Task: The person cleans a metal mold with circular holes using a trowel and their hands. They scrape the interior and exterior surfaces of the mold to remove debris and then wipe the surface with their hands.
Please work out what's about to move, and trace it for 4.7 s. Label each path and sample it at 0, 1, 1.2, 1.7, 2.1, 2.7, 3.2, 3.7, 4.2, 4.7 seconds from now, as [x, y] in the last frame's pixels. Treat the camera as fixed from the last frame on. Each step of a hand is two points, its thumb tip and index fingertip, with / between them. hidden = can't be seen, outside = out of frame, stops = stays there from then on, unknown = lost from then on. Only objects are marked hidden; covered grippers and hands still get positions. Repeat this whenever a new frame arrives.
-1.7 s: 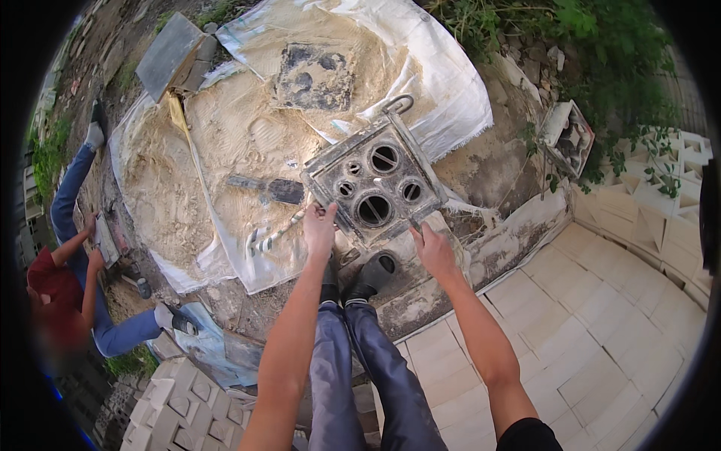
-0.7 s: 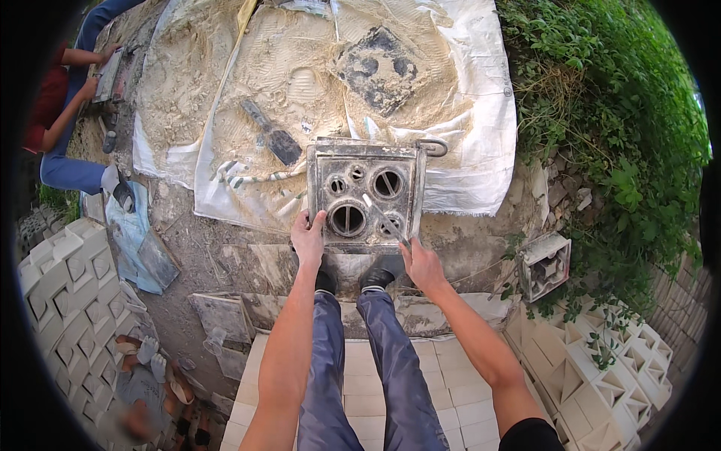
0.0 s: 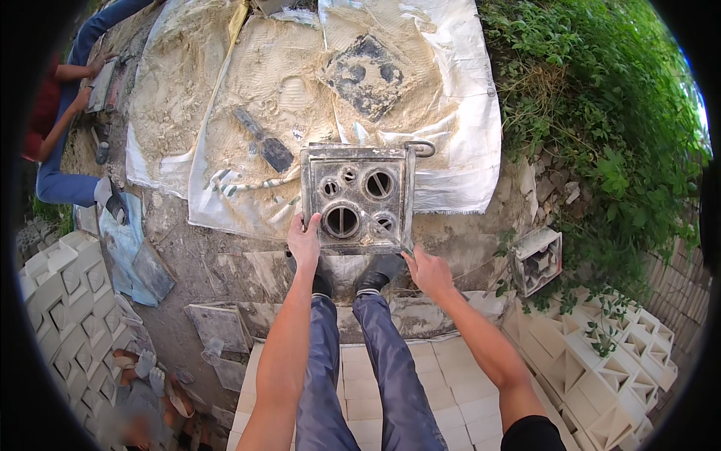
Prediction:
long-handled metal trowel: [395, 240] [451, 205] [459, 194] [453, 164] [452, 148] [452, 148] [452, 148] [449, 169] [471, 136] [486, 91]
left hand: [317, 213]/[310, 215] [381, 199]/[373, 167] [394, 180]/[379, 149] [393, 167]/[374, 147] [393, 170]/[374, 151] [399, 170]/[379, 151] [399, 166]/[382, 149] [395, 153]/[390, 142] [387, 155]/[380, 154] [396, 152]/[389, 151]
right hand: [405, 256]/[417, 256] [441, 233]/[443, 238] [450, 218]/[456, 219] [456, 182]/[457, 178] [406, 163]/[405, 159] [410, 167]/[402, 150] [415, 165]/[416, 150] [454, 183]/[457, 175] [460, 149]/[463, 161] [469, 81]/[468, 106]

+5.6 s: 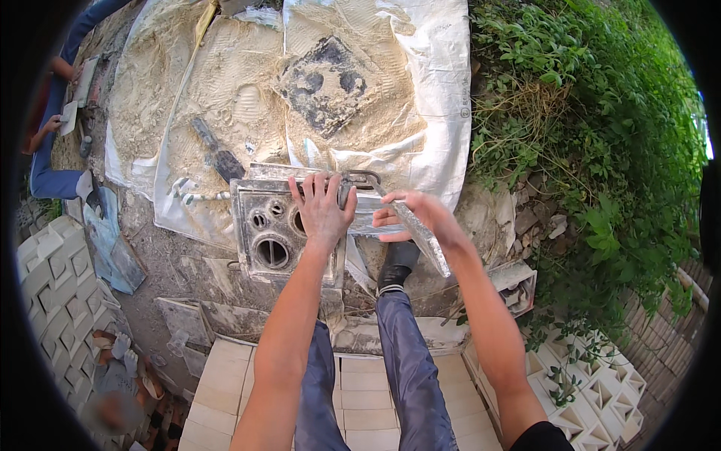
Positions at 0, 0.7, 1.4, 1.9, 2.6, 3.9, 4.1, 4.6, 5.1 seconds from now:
long-handled metal trowel: [415, 229] [380, 248] [368, 245] [373, 233] [361, 222] [413, 159] stops
right hand: [402, 190]/[387, 204] [371, 227]/[385, 210] [362, 234]/[381, 213] [364, 237]/[383, 214] [356, 227]/[362, 227] [363, 158]/[364, 170] [352, 176]/[357, 175] [355, 175]/[363, 180] [359, 190]/[358, 174]

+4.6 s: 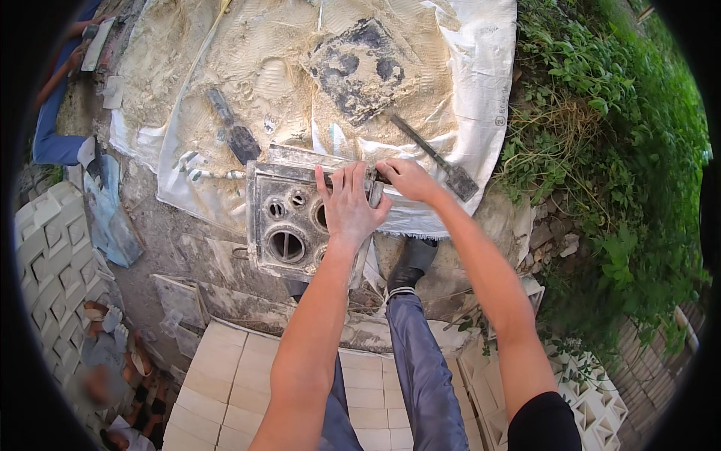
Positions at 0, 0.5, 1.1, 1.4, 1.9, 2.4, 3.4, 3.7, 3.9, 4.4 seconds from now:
left hand: [383, 196]/[363, 164] [381, 196]/[364, 174] [381, 192]/[366, 174] [381, 204]/[369, 166] [379, 220]/[371, 172] [373, 219]/[364, 172] [366, 214]/[361, 171] [368, 215]/[361, 171] [353, 207]/[363, 175] [240, 251]/[243, 236]
right hand: [379, 170]/[386, 175] [382, 186]/[382, 168] [389, 182]/[389, 168] [392, 179]/[392, 167] [396, 178]/[393, 165] [389, 169]/[392, 168] [347, 274]/[338, 263] [271, 273]/[276, 261] [254, 264]/[259, 255] [254, 258]/[257, 246]

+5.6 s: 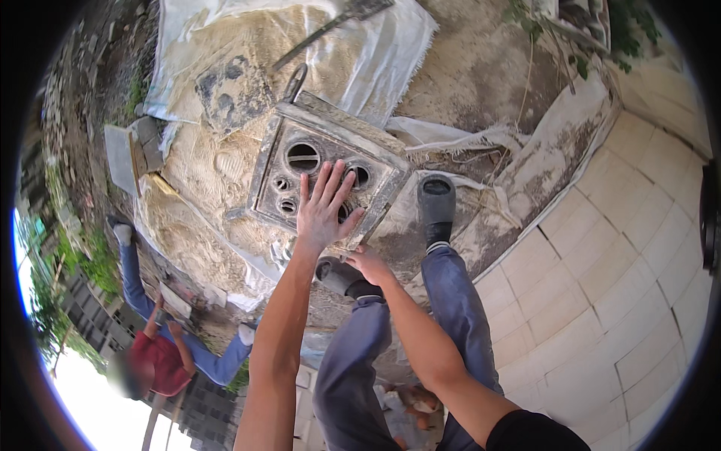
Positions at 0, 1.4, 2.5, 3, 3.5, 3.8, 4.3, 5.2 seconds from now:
square metal mold with circular holes: [323, 178] hidden [329, 189] [334, 189] [325, 196] stops
right hand: [344, 254]/[340, 243] [343, 223]/[345, 224] [331, 220]/[337, 225] [335, 232]/[335, 228] [332, 225]/[335, 230] [339, 219]/[341, 226] [350, 222]/[348, 219] [357, 225]/[362, 225]

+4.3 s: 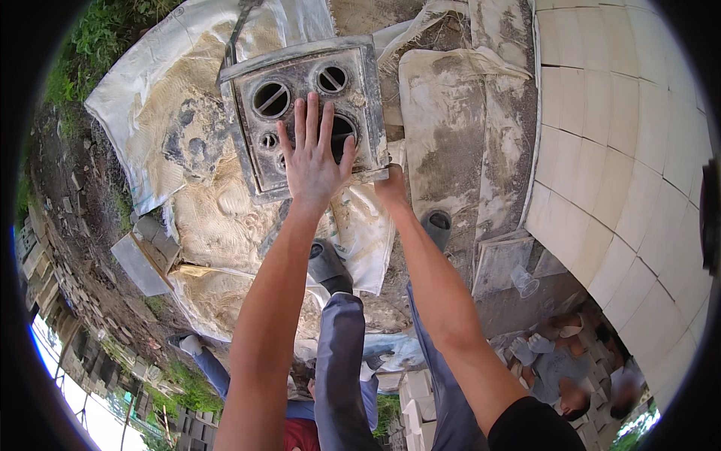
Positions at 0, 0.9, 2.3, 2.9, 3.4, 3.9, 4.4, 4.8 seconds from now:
right hand: [374, 168]/[371, 169] [383, 165]/[388, 165] [374, 163]/[378, 160] [381, 167]/[384, 161] [385, 163]/[400, 162] [385, 162]/[401, 162] [386, 170]/[381, 177] [373, 172]/[379, 178]

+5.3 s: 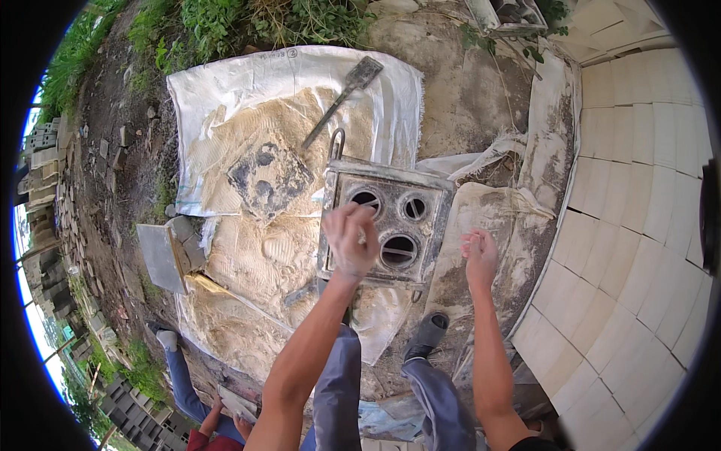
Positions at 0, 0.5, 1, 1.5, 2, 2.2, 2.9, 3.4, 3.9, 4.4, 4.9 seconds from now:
long-handled metal trowel: [342, 98] [343, 92] [320, 110] [411, 329] [350, 312] [361, 297] [371, 345] [385, 338] [386, 314] [392, 313] [355, 305]
left hand: [363, 212]/[362, 199] [317, 140]/[309, 139] [266, 142]/[242, 153] [382, 351]/[361, 324] [333, 318]/[326, 317] [345, 299]/[337, 297] [369, 354]/[360, 349] [389, 344]/[376, 345] [397, 321]/[385, 313] [396, 335]/[394, 332] [345, 313]/[348, 301]
right hand: [467, 238]/[465, 232] [422, 192]/[421, 184] [336, 167]/[348, 109] [401, 335]/[398, 329] [358, 302]/[353, 302] [371, 289]/[366, 286] [399, 309]/[384, 310] [406, 303]/[396, 303] [405, 287]/[397, 285] [408, 286]/[392, 287] [399, 286]/[401, 280]

